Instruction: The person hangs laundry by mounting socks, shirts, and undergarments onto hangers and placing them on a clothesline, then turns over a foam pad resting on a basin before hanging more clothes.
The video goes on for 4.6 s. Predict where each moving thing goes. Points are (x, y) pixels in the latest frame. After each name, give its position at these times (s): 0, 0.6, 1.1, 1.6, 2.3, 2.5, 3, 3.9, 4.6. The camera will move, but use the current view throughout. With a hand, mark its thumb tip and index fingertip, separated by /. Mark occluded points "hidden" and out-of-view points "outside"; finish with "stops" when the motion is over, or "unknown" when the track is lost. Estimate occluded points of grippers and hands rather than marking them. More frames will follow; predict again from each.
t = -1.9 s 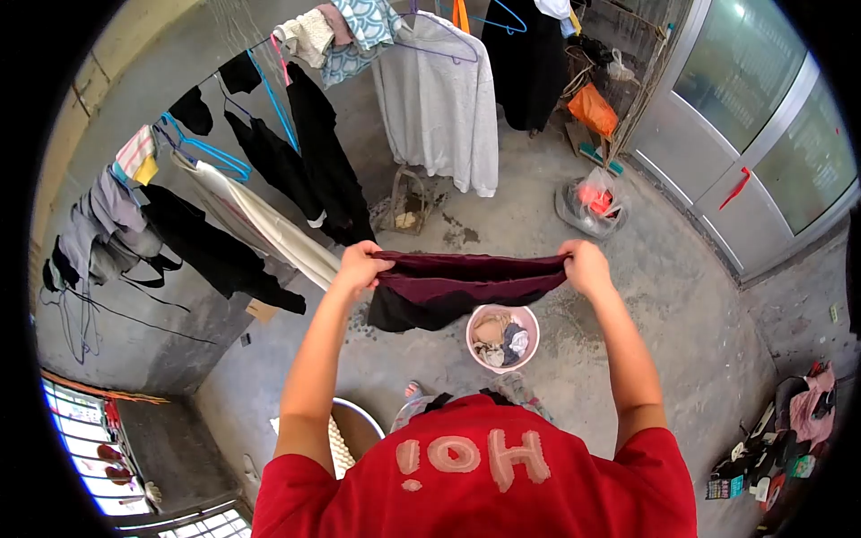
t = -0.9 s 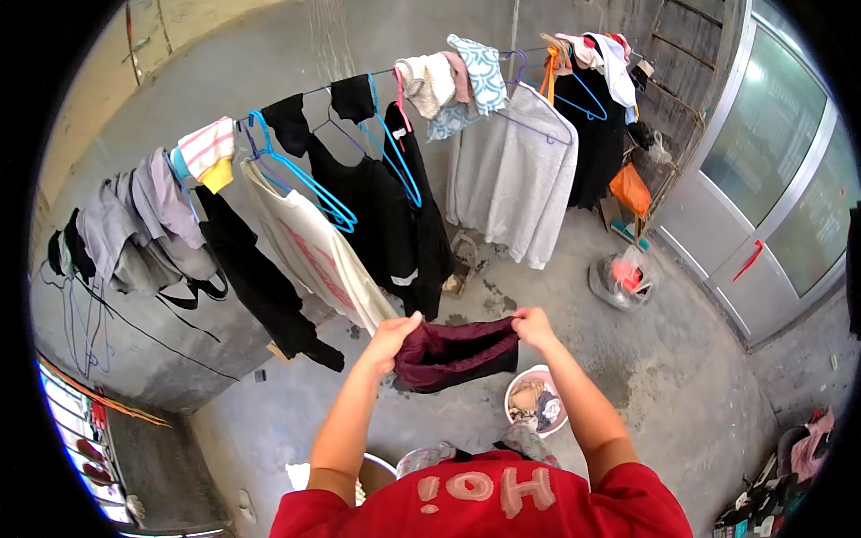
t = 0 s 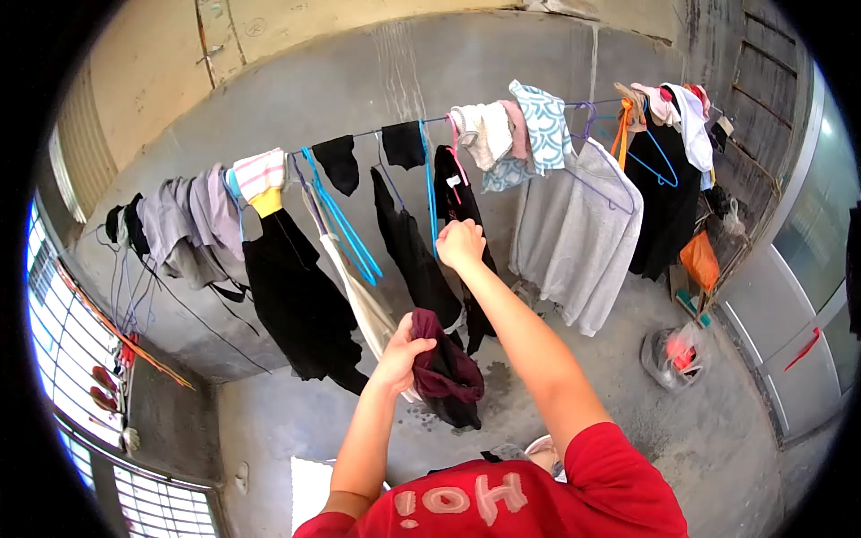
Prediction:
maroon and black underwear: (447, 370) (431, 369) (427, 380) (472, 383) (509, 404) (525, 402) (566, 405) (626, 355) (609, 301)
blue hanger: (430, 188) (444, 178) (524, 319) (536, 381) (529, 373) (536, 376) (588, 361) (642, 283) (613, 216)
left hand: (435, 340)/(432, 313) (427, 346)/(420, 316) (424, 350)/(422, 323) (475, 353)/(476, 347) (454, 354)/(458, 346) (469, 359)/(475, 352) (554, 339)/(561, 331) (606, 269)/(601, 265) (584, 203)/(582, 200)
right hand: (440, 237)/(449, 233) (452, 212)/(451, 219) (614, 386)/(589, 372) (645, 414)/(605, 428) (601, 449)/(614, 446) (622, 437)/(634, 432) (634, 414)/(636, 385) (702, 356)/(706, 356) (674, 269)/(673, 279)

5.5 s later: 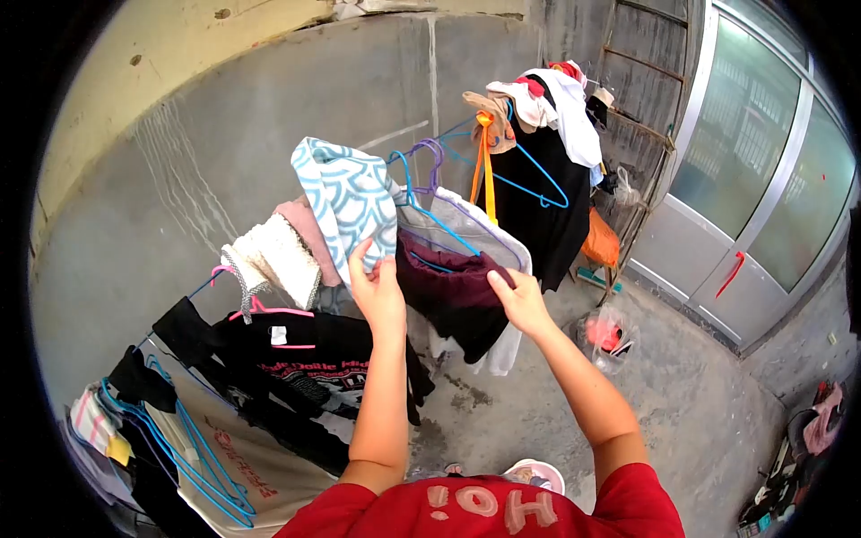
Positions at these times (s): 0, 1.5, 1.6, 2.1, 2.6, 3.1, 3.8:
maroon and black underwear: (455, 293) (425, 291) stops
off-white cloth with brown band: (517, 511) (517, 511) (517, 511) (515, 509) (525, 502) (570, 494) (663, 474)
left hand: (387, 255)/(370, 238) (512, 479)/(512, 480) (515, 492)/(514, 493) (499, 514)/(498, 517) (505, 501)/(497, 508) (553, 490)/(561, 493) (651, 458)/(650, 446)
right hand: (491, 270)/(486, 273) (537, 519)/(537, 523) (534, 520)/(533, 523) (518, 511)/(530, 513) (518, 517)/(524, 513) (587, 501)/(594, 496) (661, 476)/(668, 472)

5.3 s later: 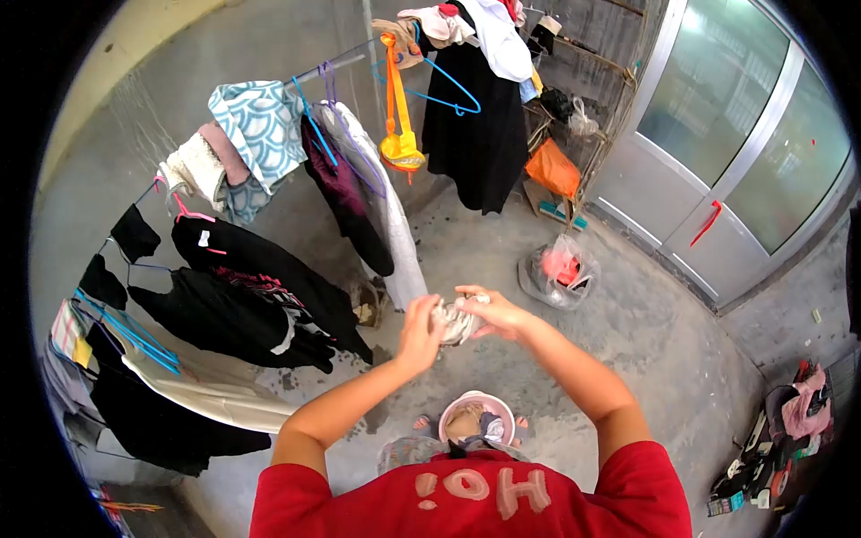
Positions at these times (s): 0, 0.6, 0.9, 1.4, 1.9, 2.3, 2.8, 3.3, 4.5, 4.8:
off-white cloth with brown band: (456, 320) (488, 330) (467, 307) (410, 369) (371, 355) (364, 300) (428, 314) (483, 307) (555, 357) (493, 489)
purple hanger: (350, 148) (350, 148) (350, 148) (350, 148) (350, 130) (351, 144) (458, 260) (525, 308) (520, 398) (536, 415)
left hand: (441, 319)/(438, 297) (490, 275)/(476, 297) (449, 269)/(462, 278) (373, 346)/(389, 331) (332, 333)/(339, 320) (315, 269)/(324, 257) (410, 265)/(397, 258) (485, 254)/(493, 254) (594, 323)/(607, 311) (563, 439)/(556, 420)
right hand: (462, 299)/(460, 289) (545, 311)/(544, 285) (485, 328)/(479, 287) (383, 226)/(379, 224) (368, 173)/(375, 163) (369, 159)/(375, 162) (518, 325)/(502, 308) (560, 368)/(554, 362) (615, 438)/(610, 439) (605, 452)/(602, 459)

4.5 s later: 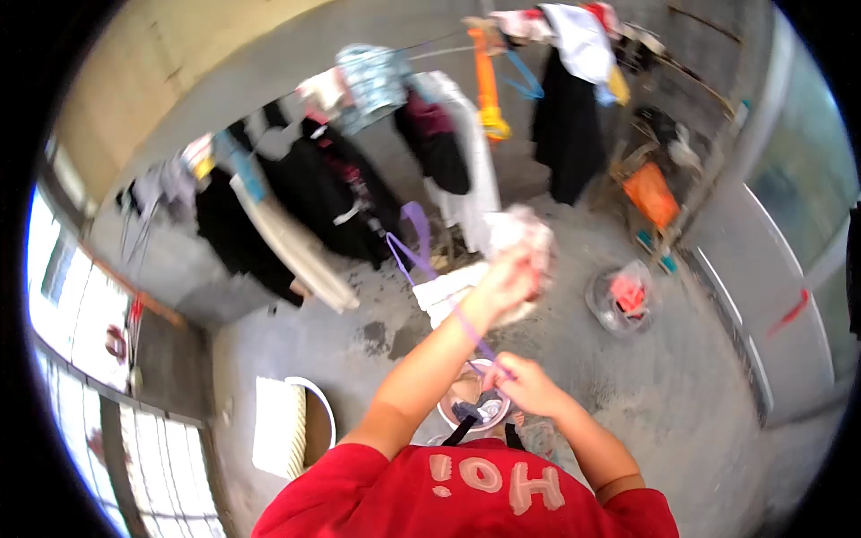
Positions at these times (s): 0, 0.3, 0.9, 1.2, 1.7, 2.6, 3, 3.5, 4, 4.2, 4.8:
off-white cloth with brown band: (491, 276) (378, 364) (396, 357) (412, 355) (400, 414) (211, 489) (175, 483) (161, 501) (142, 469) (139, 446) (96, 356)
purple hanger: (437, 282) (443, 312) (412, 312) (418, 310) (341, 369) (186, 441) (153, 457) (143, 475) (132, 447) (123, 422) (101, 340)
left hand: (519, 245)/(538, 242) (445, 332)/(449, 312) (418, 376)/(405, 371) (421, 377)/(417, 376) (342, 411)/(330, 406) (167, 491)/(173, 489) (151, 496)/(157, 493) (143, 508)/(154, 512) (124, 470)/(132, 477) (118, 440)/(123, 443) (108, 355)/(108, 348)
right hand: (497, 379)/(492, 376) (475, 380)/(469, 385) (464, 401)/(453, 401) (491, 390)/(483, 391) (439, 413)/(412, 405) (202, 436)/(204, 434) (162, 450)/(163, 462) (140, 462)/(142, 464) (127, 440)/(126, 440) (122, 421)/(122, 421) (96, 358)/(96, 348)

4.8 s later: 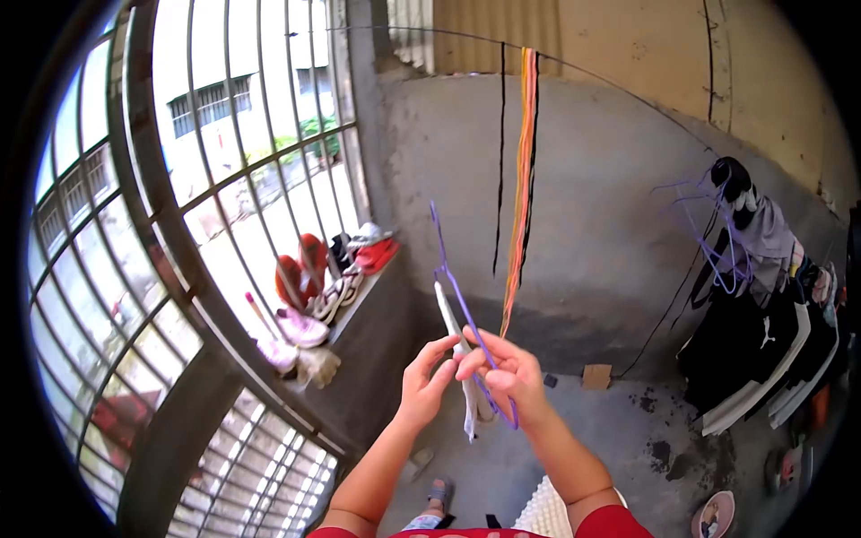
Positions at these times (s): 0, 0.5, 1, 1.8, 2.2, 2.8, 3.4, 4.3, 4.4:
off-white cloth with brown band: (460, 356) (426, 137) (426, 162) hidden hidden hidden hidden hidden hidden
purple hanger: (464, 309) (459, 81) (453, 118) hidden hidden hidden hidden hidden hidden
cream bumpy foam pad: (545, 511) (545, 511) (545, 511) (545, 511) (545, 511) (545, 511) (550, 536) outside outside
large metal basin: (597, 534) (597, 534) (597, 534) (597, 534) (597, 534) (597, 534) (597, 534) outside outside
left hand: (454, 361)/(456, 338) (447, 202)/(452, 185) (447, 241)/(451, 229) (518, 513)/(525, 507) outside outside outside outside outside
right hand: (490, 372)/(469, 329) (491, 78)/(475, 65) (475, 122)/(461, 119) outside outside outside outside outside outside

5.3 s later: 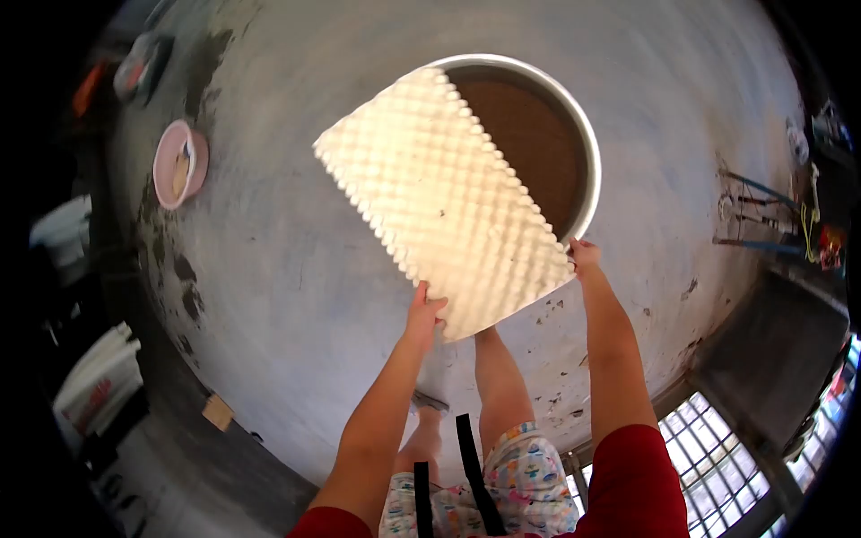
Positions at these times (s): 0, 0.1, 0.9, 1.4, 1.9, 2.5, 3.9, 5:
cream bumpy foam pad: (443, 208) (426, 191) (410, 156) (417, 164) (531, 108) (569, 69) (569, 69) hidden
large metal basin: (504, 151) (500, 150) (491, 147) (510, 163) (596, 26) (596, 26) (596, 26) hidden
left hand: (443, 296)/(425, 277) (399, 283)/(388, 260) (330, 259)/(327, 244) (355, 245)/(359, 251) (537, 208)/(533, 217) (379, 241)/(384, 229) (60, 308)/(63, 302) (106, 231)/(110, 231)
right hand: (569, 234)/(572, 240) (549, 247)/(551, 252) (471, 279)/(465, 283) (487, 273)/(480, 273) (665, 187)/(654, 190) (538, 297)/(546, 292) (64, 164)/(65, 159) (155, 177)/(158, 173)

